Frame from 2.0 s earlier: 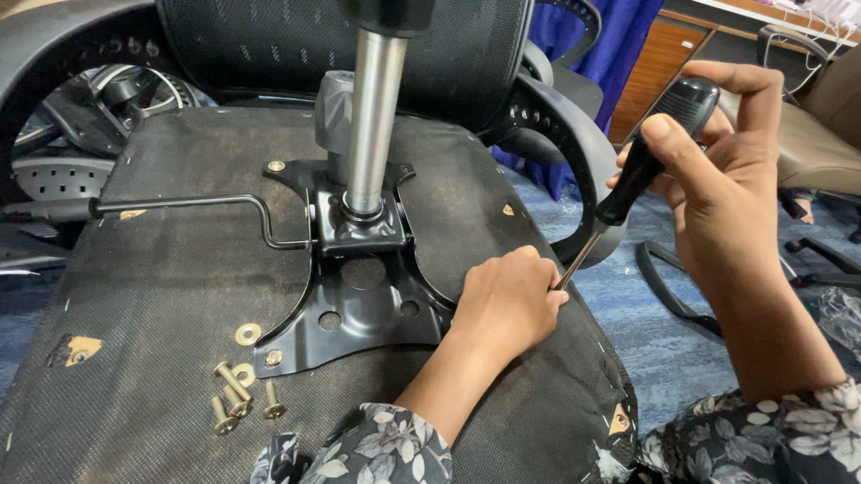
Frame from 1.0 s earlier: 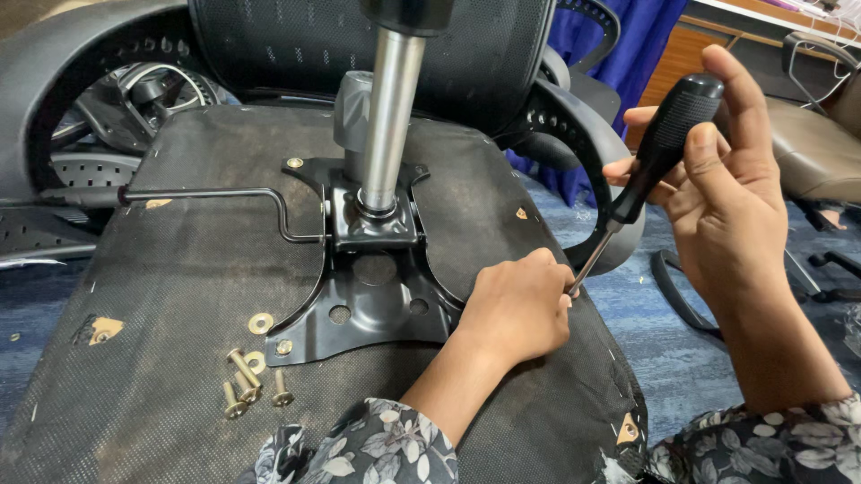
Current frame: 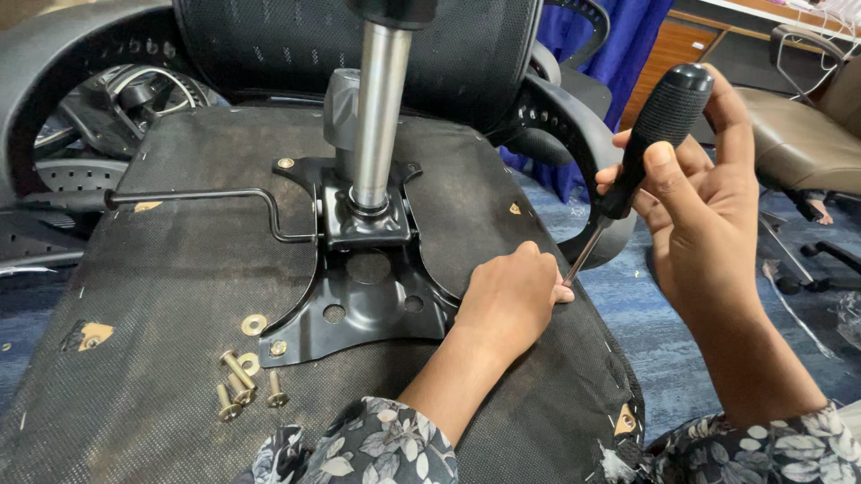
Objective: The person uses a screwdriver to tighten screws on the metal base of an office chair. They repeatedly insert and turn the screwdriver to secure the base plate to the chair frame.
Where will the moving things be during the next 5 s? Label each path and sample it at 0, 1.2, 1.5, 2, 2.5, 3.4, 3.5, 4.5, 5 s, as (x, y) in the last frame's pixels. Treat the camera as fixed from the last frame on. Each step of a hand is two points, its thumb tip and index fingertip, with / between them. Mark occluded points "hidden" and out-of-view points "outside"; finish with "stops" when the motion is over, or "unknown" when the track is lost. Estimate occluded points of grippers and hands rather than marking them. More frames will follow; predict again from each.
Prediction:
black-handled screwdriver: (628, 180) (558, 205) (557, 216) (568, 213) (588, 212) stops
right hand: (659, 150)/(702, 79) (579, 196)/(564, 174) (578, 211)/(556, 183) (571, 224)/(559, 187) (604, 207)/(567, 195) stops

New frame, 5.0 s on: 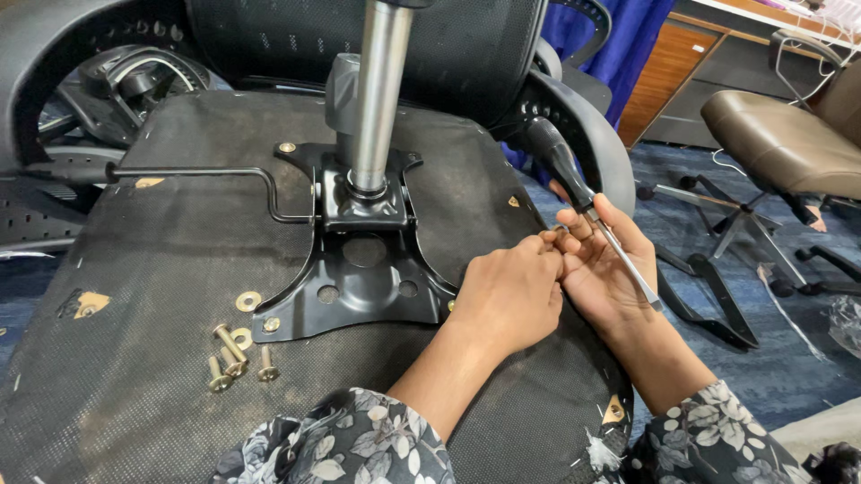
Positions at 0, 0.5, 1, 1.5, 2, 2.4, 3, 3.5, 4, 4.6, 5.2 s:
left hand: (552, 285)/(544, 281) (563, 285)/(544, 271) (553, 281)/(548, 281) (568, 283)/(557, 274) (548, 286)/(570, 270) (551, 279)/(571, 270) (552, 283)/(582, 254) (561, 282)/(573, 275) (565, 288)/(571, 285) (568, 294)/(577, 265) (562, 284)/(575, 273)

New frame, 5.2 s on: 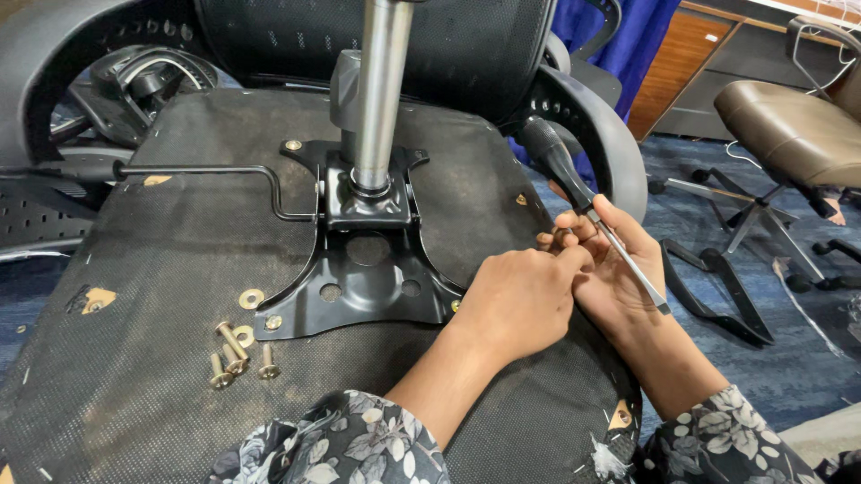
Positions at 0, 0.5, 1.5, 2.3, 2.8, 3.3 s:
black-handled screwdriver: (588, 207) (587, 205) (588, 204) (586, 205) (594, 207) (646, 176)
left hand: (566, 284)/(580, 272) (556, 279)/(578, 246) (559, 275)/(550, 264) (569, 287)/(549, 270) (574, 288)/(560, 270) (569, 287)/(559, 281)
right hand: (604, 197)/(559, 190) (605, 196)/(560, 188) (606, 194)/(563, 186) (603, 199)/(566, 192) (603, 197)/(575, 211) (650, 178)/(637, 158)

